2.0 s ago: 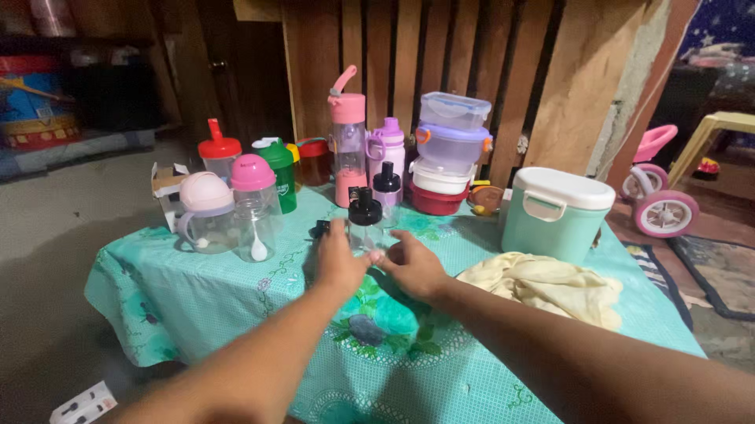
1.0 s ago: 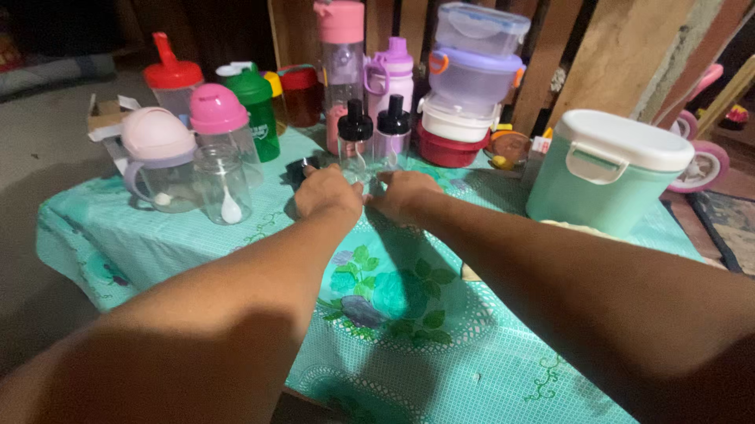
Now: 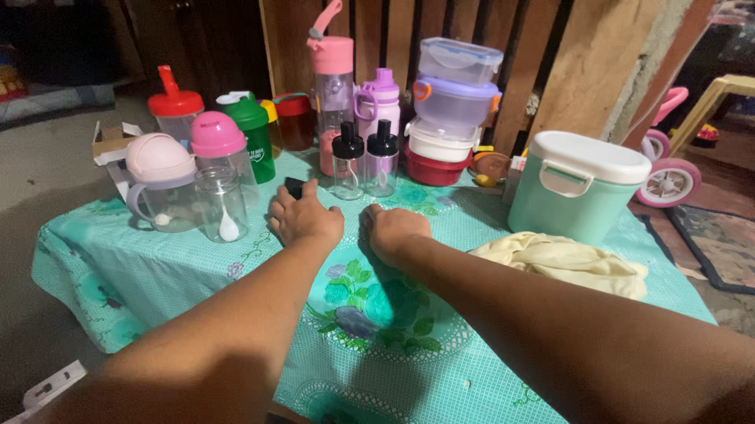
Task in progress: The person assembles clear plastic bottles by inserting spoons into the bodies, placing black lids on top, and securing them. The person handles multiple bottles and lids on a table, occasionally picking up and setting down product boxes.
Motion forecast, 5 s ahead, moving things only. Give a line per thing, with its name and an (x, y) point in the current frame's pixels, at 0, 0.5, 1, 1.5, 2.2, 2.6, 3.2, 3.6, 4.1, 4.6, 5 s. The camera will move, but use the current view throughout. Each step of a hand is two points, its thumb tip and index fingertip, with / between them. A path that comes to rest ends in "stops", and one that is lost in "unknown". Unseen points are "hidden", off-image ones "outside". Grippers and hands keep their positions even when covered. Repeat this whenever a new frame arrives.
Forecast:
clear bottle body: (222, 206) (215, 196) (311, 196) (355, 211) (363, 223) (349, 191) (361, 185) stops
small white spoon: (226, 220) hidden hidden hidden (365, 221) (395, 191) (410, 186) (394, 192) (399, 194) (396, 194) (392, 196)
black cap with knob: (294, 186) (294, 186) (294, 186) (294, 186) (294, 186) (304, 189) (315, 192) (321, 194) (330, 204) (349, 211) (352, 214)
left hand: (336, 211)/(312, 179) (264, 208)/(193, 174) (305, 218)/(329, 182) (337, 208)/(371, 193) (341, 230)/(375, 198) (361, 215)/(335, 177) (331, 214)/(301, 168) (321, 209)/(309, 189) (344, 210)/(317, 192) (358, 225)/(346, 198) (359, 226)/(353, 200)
right hand: (370, 221)/(376, 216) (379, 223)/(380, 212) (366, 224)/(383, 194) (368, 226)/(379, 210) (376, 227)/(376, 222) (416, 201)/(417, 204) (400, 206)/(409, 201) (387, 217)/(393, 212) (385, 203)/(384, 208) (383, 204)/(380, 203) (379, 206)/(380, 202)

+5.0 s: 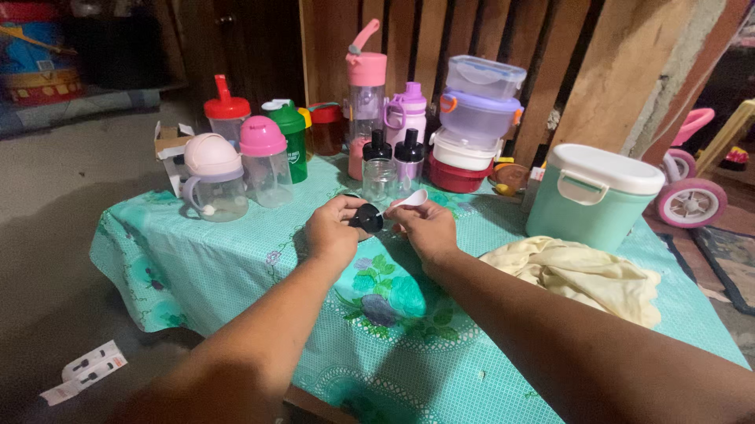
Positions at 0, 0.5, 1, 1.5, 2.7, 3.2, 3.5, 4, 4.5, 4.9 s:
left hand: (372, 231)/(367, 207) (371, 232)/(369, 207) (372, 232)/(368, 206) (371, 234)/(367, 210) (378, 234)/(374, 218) (380, 237)/(371, 219) (377, 239)/(355, 219) (372, 229)/(366, 219) stops

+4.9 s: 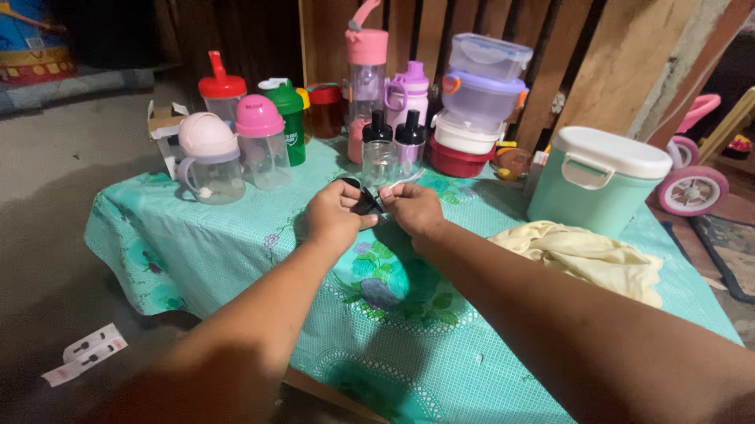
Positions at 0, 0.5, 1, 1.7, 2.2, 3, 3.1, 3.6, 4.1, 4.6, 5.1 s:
left hand: (375, 219)/(363, 200) (370, 208)/(369, 205) (381, 223)/(363, 203) (372, 205)/(368, 197) (366, 197)/(369, 208) (373, 201)/(374, 208) (377, 207)/(375, 205) (378, 212)/(367, 197) (370, 199)/(373, 211) (381, 208)/(381, 211) (386, 226)/(371, 207)

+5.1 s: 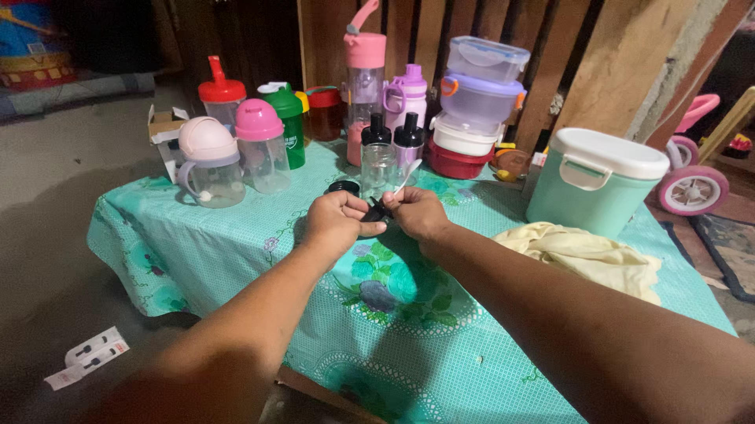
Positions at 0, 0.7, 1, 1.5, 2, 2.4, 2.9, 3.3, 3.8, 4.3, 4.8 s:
small white spoon: (406, 178) (402, 169) (399, 166) (402, 167) (406, 167) (394, 171) (352, 195) (338, 187) (341, 186) (373, 205) (361, 211)
black cap with knob: (376, 211) (395, 197) (396, 198) (404, 198) (408, 197) (397, 197) (382, 208) (383, 204) (381, 205) (405, 201) (391, 213)
black screw ring: (343, 188) (345, 191) (345, 192) (332, 193) (351, 185) (336, 193) (327, 185) (370, 197) (366, 194) (307, 177) (371, 154)
left hand: (383, 229)/(369, 210) (373, 224)/(368, 191) (354, 208)/(341, 186) (352, 199)/(332, 199) (370, 217)/(348, 167) (358, 198)/(336, 191) (310, 172)/(326, 185) (371, 199)/(344, 187) (362, 186)/(373, 199) (296, 165)/(307, 181) (363, 128)/(355, 138)
right hand: (384, 193)/(386, 207) (384, 201)/(384, 195) (395, 205)/(389, 196) (393, 204)/(410, 193) (401, 200)/(405, 194) (390, 203)/(401, 192) (380, 217)/(385, 197) (377, 218)/(383, 195) (376, 215)/(385, 201) (414, 195)/(417, 197) (391, 217)/(401, 201)

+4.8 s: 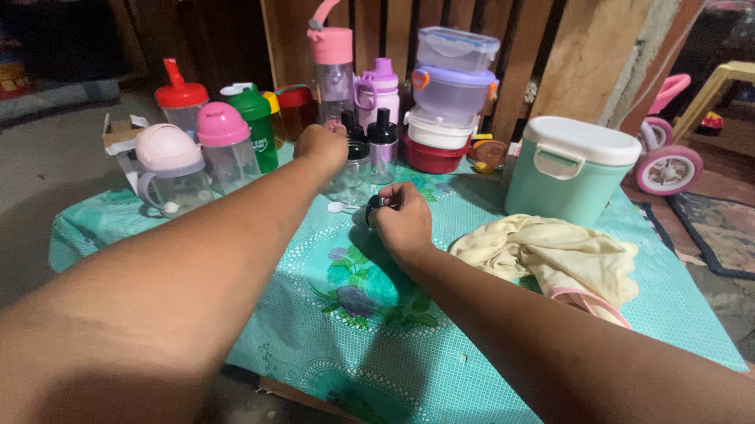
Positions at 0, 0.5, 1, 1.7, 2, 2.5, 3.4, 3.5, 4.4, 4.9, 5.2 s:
clear bottle body: (353, 179) (346, 181) (326, 204) (315, 194) (316, 196) (313, 212) (307, 201) stops
small white spoon: (344, 208) (344, 213) (366, 206) hidden hidden hidden hidden hidden hidden hidden hidden
black screw ring: (354, 150) (342, 149) (333, 167) (337, 166) (334, 165) (332, 175) (331, 171) (329, 171) (339, 172) stops
left hand: (345, 123)/(337, 133) (366, 171)/(338, 149) (359, 189)/(331, 170) (360, 197)/(336, 176) (354, 200)/(335, 179) (334, 175)/(327, 177) (355, 206)/(335, 182) (354, 206)/(337, 185) (360, 208)/(347, 186) stops
right hand: (375, 214)/(385, 197) (384, 216)/(388, 198) (400, 195)/(414, 177) (324, 175)/(323, 159) (315, 182)/(326, 156) (307, 189)/(342, 141) (320, 190)/(339, 163) (314, 188)/(334, 151) (327, 197)/(333, 161) (360, 196)/(320, 163) (352, 200)/(336, 164)

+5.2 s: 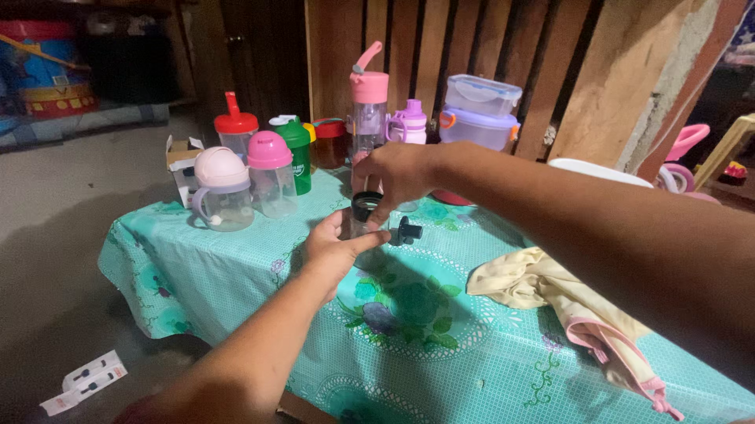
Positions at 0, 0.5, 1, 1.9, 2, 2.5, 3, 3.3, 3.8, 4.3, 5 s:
black cap with knob: (407, 231) (407, 231) (407, 231) (407, 231) (407, 231) (407, 231) (407, 231) (407, 231) (407, 231) (428, 146) (383, 188)
right hand: (379, 230)/(364, 197) (330, 132)/(331, 120) (359, 122)/(336, 151) (371, 235)/(358, 189) (392, 234)/(369, 179) (392, 228)/(379, 182) (365, 225)/(370, 195) (357, 211)/(370, 197) (409, 219)/(417, 208) (420, 158)/(422, 138) (387, 197)/(364, 190)

